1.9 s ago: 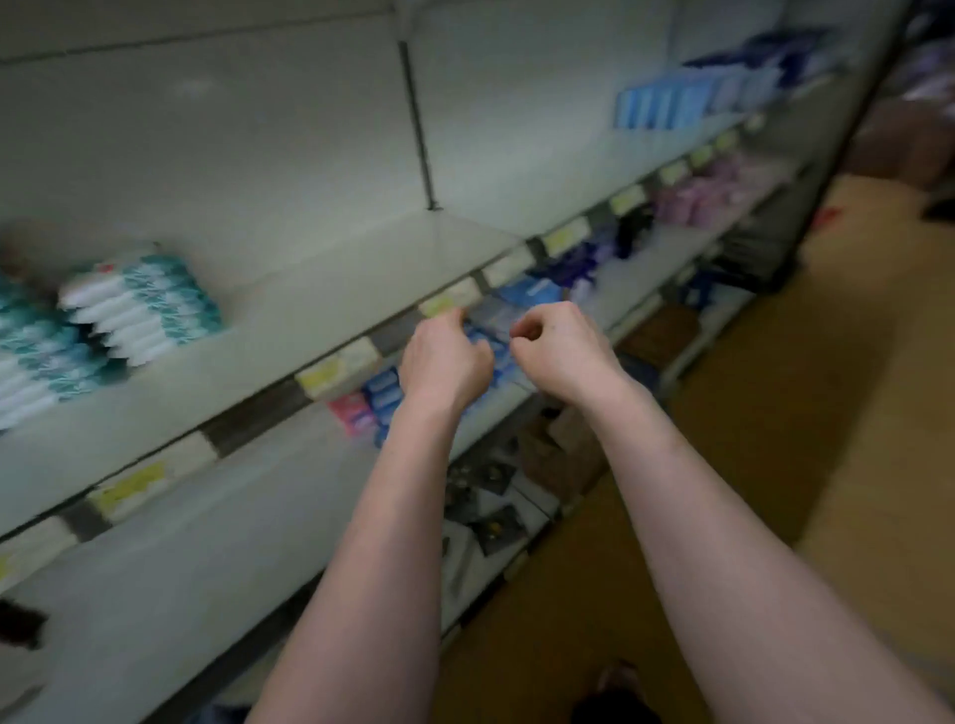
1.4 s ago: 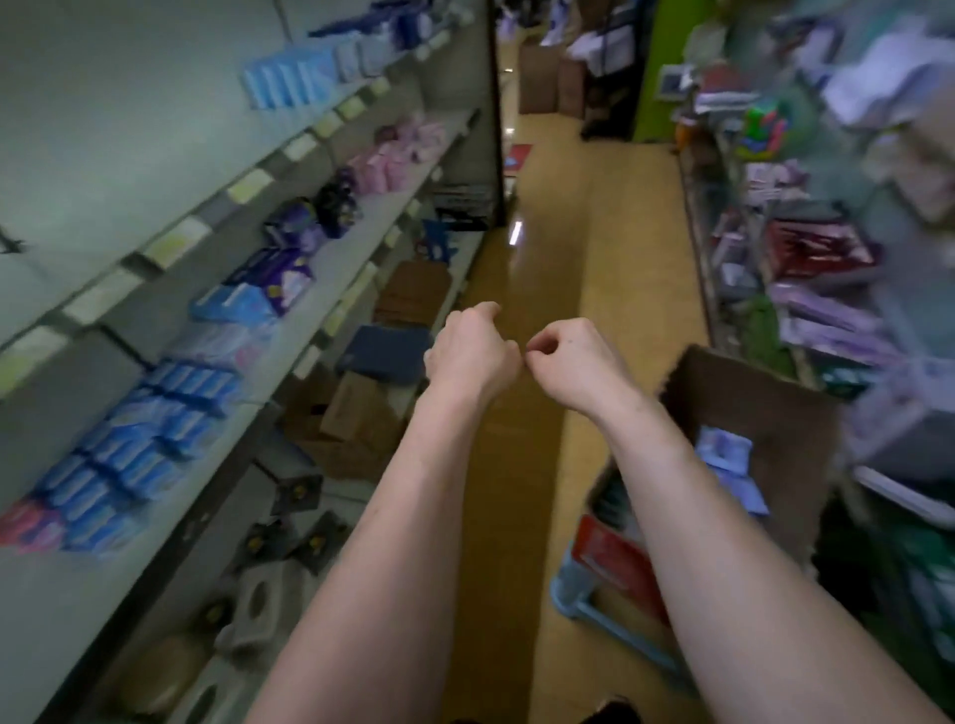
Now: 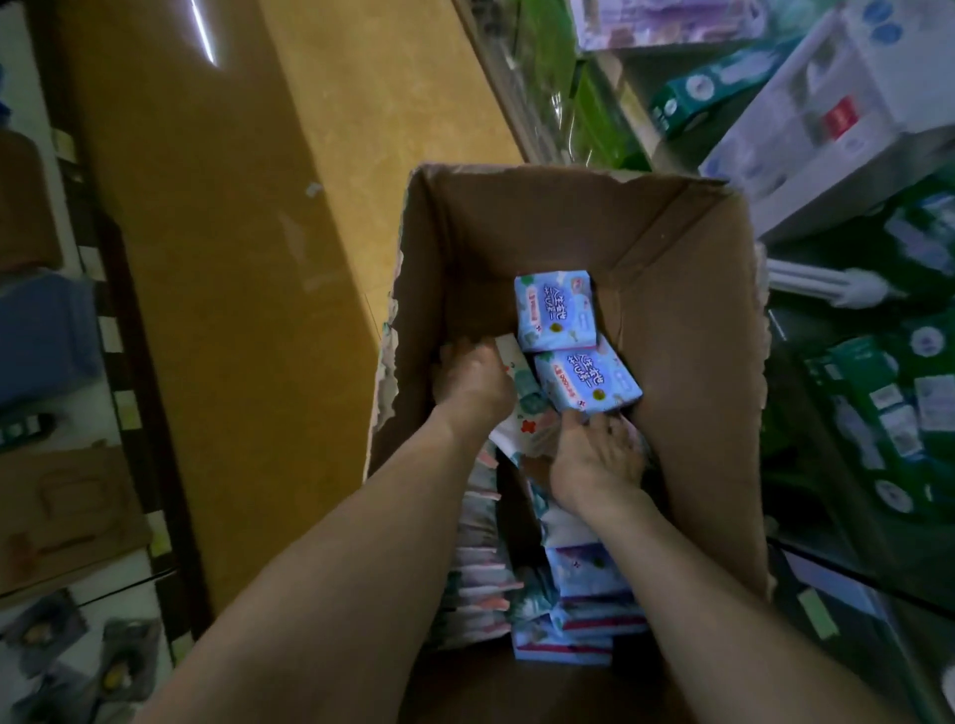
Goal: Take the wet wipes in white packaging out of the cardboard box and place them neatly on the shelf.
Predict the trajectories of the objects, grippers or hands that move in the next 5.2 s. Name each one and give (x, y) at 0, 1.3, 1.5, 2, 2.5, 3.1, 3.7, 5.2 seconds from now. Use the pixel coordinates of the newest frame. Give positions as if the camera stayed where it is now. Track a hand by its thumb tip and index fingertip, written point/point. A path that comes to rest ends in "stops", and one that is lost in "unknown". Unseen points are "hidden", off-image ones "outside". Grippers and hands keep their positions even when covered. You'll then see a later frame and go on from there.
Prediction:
white and teal wet wipes pack: (516, 373) (352, 416) hidden hidden hidden hidden hidden hidden
white and teal wet wipes pack: (537, 433) (488, 321) hidden hidden hidden hidden hidden hidden
left hand: (503, 371)/(487, 339) (394, 376)/(382, 359) unknown
right hand: (545, 459)/(570, 412) (468, 459)/(550, 320) unknown

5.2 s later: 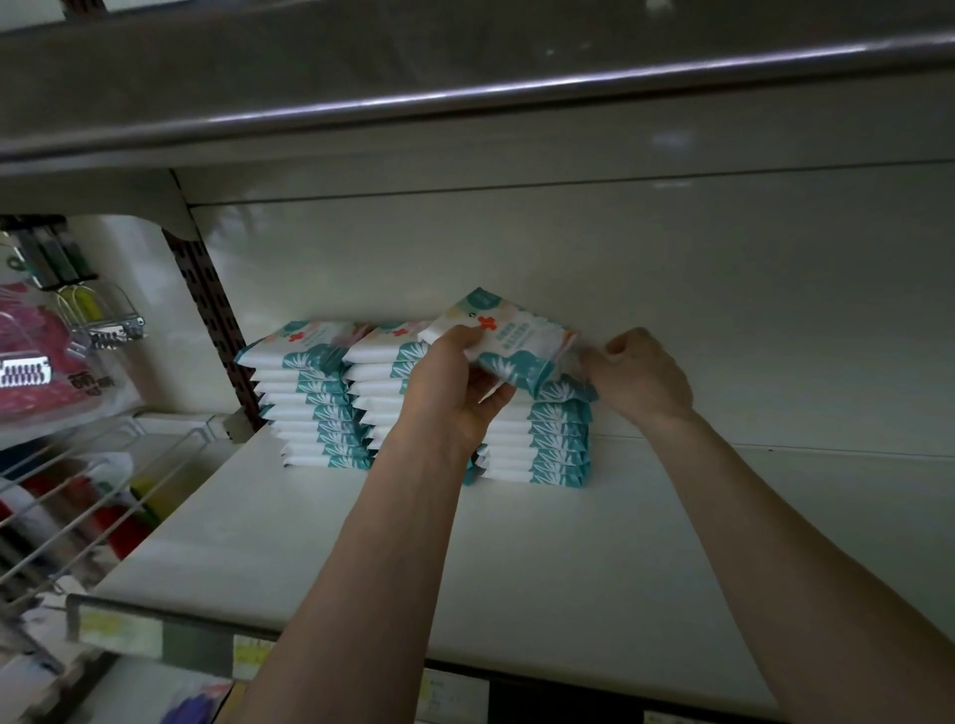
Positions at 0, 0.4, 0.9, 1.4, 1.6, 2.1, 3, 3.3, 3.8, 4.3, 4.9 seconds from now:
white and teal wet wipes pack: (504, 339) (548, 329) (535, 354) (548, 362) stops
left hand: (491, 341)/(496, 338) (494, 325)/(496, 326) (489, 327)/(493, 313) (516, 382)/(534, 346) (510, 381)/(525, 348) (498, 402)/(528, 337) (506, 399)/(538, 329) (529, 402)/(520, 335) (526, 387)/(518, 342) (600, 445)/(579, 407) outside
right hand: (589, 349)/(601, 358) (570, 339)/(569, 345) (579, 356)/(576, 374) (565, 360)/(569, 392) (556, 356)/(566, 390) (572, 466)/(571, 469) (565, 424)/(579, 424) (575, 420)/(585, 427) (558, 391)/(556, 378) (667, 486)/(654, 505) outside

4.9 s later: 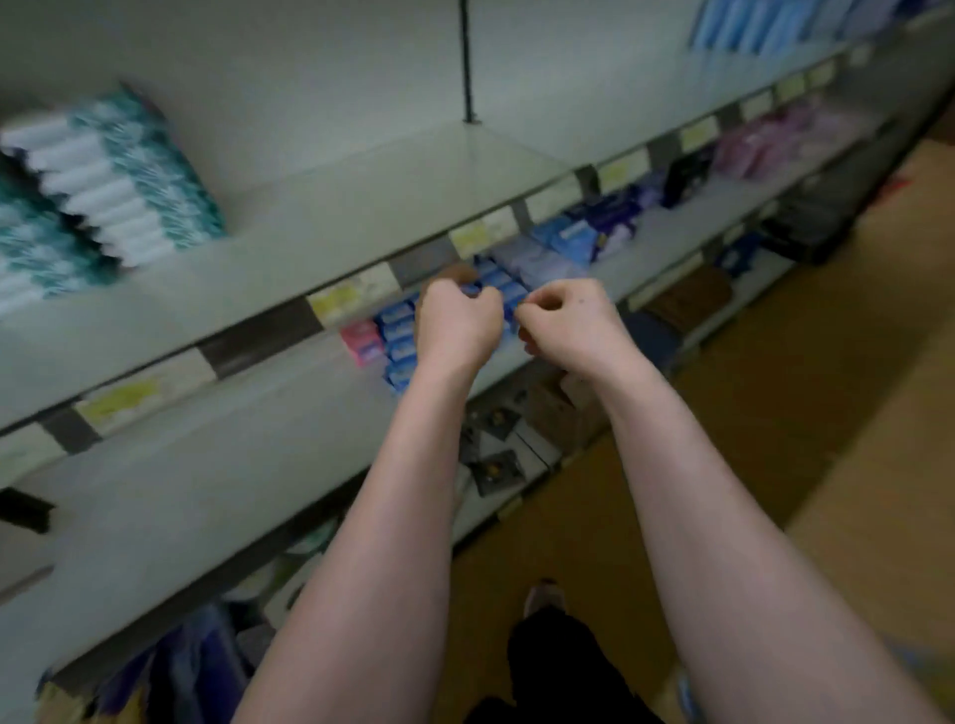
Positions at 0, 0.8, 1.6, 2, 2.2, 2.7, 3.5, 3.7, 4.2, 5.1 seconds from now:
white and teal wet wipes pack: hidden hidden outside outside outside outside outside outside outside (755, 342)
white and teal wet wipes pack: hidden hidden outside outside outside outside outside outside outside (939, 330)
left hand: (484, 288)/(477, 276) outside outside outside outside outside outside outside outside (764, 335)/(738, 319)
right hand: (520, 310)/(515, 326) outside outside outside outside outside outside outside outside (899, 362)/(877, 307)

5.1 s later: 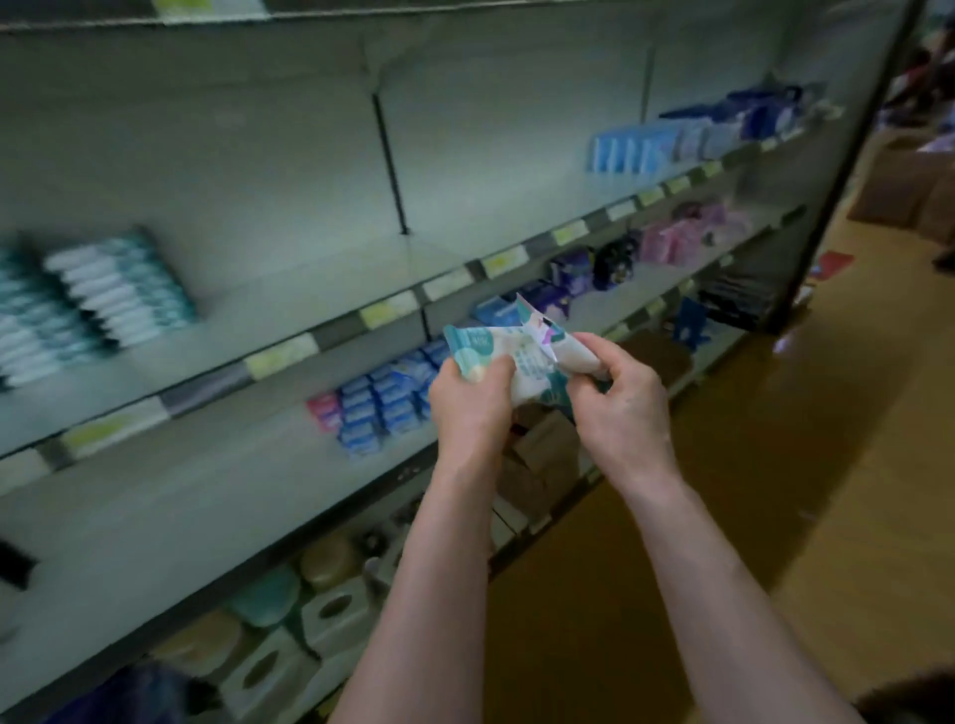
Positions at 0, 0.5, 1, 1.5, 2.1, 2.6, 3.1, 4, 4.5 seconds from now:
white and teal wet wipes pack: (501, 363) (269, 314) (188, 259) (106, 231) outside outside outside (206, 173) (244, 270)
white and teal wet wipes pack: (560, 340) (319, 288) (220, 231) (129, 220) (82, 194) (90, 215) (95, 227) (106, 229) (106, 229)
left hand: (506, 357)/(495, 349) (289, 317)/(283, 315) (204, 261)/(200, 260) (106, 203)/(141, 214) (21, 186)/(23, 206) outside outside (203, 182)/(196, 190) (241, 293)/(234, 297)
right hand: (570, 366)/(556, 333) (346, 315)/(325, 287) (245, 242)/(221, 224) (154, 225)/(117, 207) (110, 196)/(122, 207) (134, 216)/(130, 215) (135, 219)/(132, 222) (235, 190)/(239, 197) (273, 281)/(278, 289)

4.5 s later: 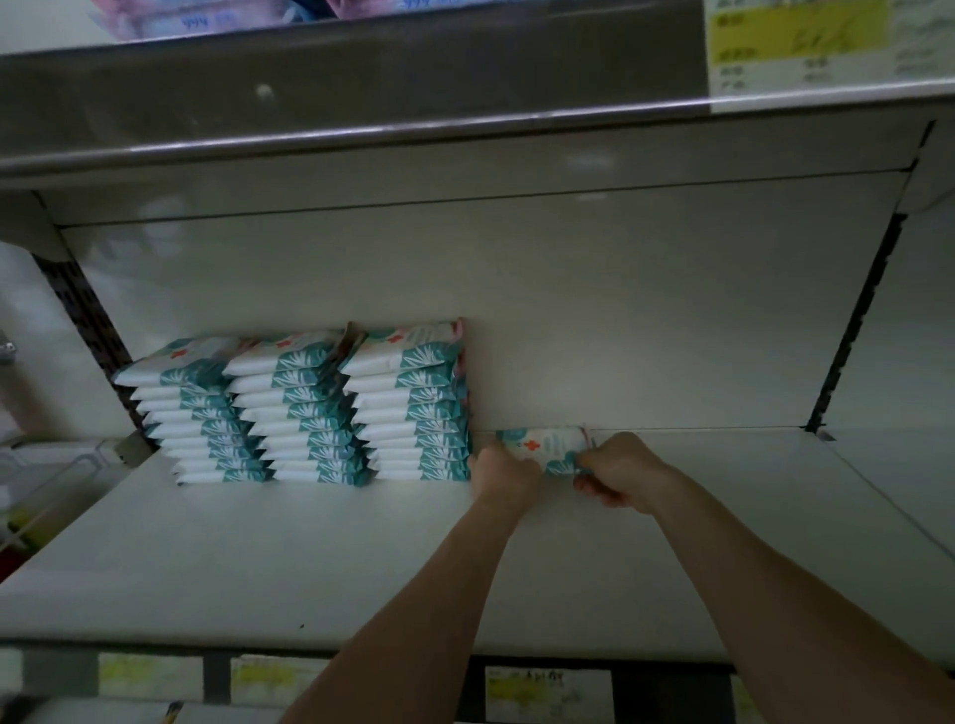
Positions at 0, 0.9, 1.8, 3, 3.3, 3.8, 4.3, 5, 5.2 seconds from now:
white and teal wet wipes pack: (545, 448) (545, 454) (532, 467) stops
left hand: (525, 468)/(515, 458) (511, 465)/(514, 445) outside unknown
right hand: (573, 459)/(575, 470) (572, 434)/(587, 457) outside unknown

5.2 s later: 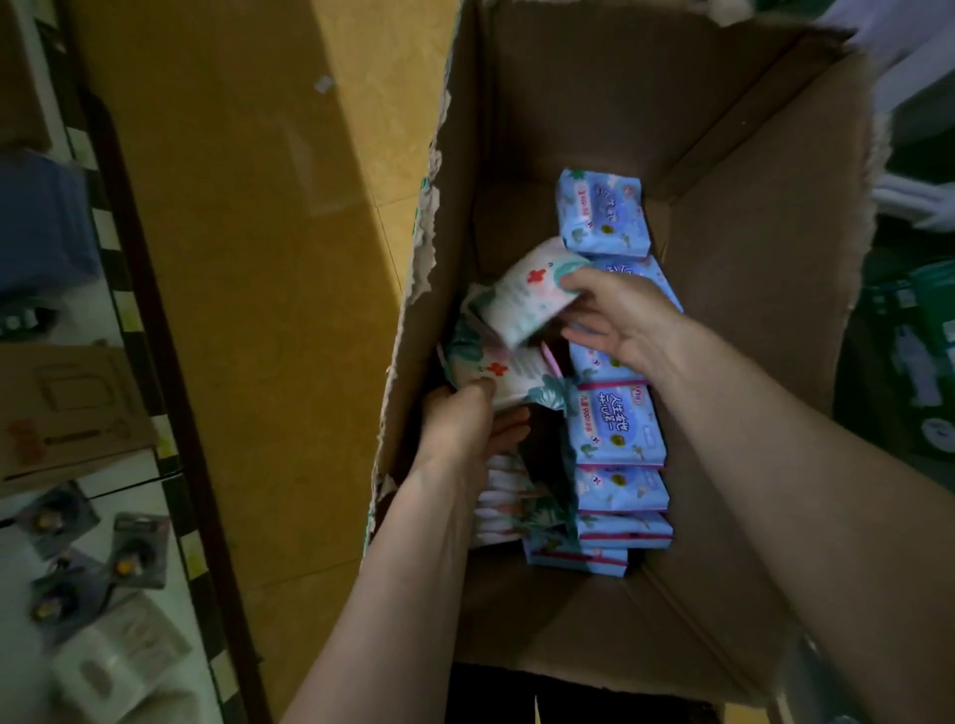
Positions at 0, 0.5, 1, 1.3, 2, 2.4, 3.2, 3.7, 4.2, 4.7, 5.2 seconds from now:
white and teal wet wipes pack: (504, 375) (542, 299) hidden hidden hidden hidden hidden hidden hidden hidden hidden
white and teal wet wipes pack: (530, 291) (644, 269) hidden hidden hidden hidden hidden hidden hidden hidden hidden
left hand: (491, 384)/(496, 381) (542, 310)/(543, 298) unknown
right hand: (556, 283)/(559, 279) (666, 192)/(639, 192) unknown

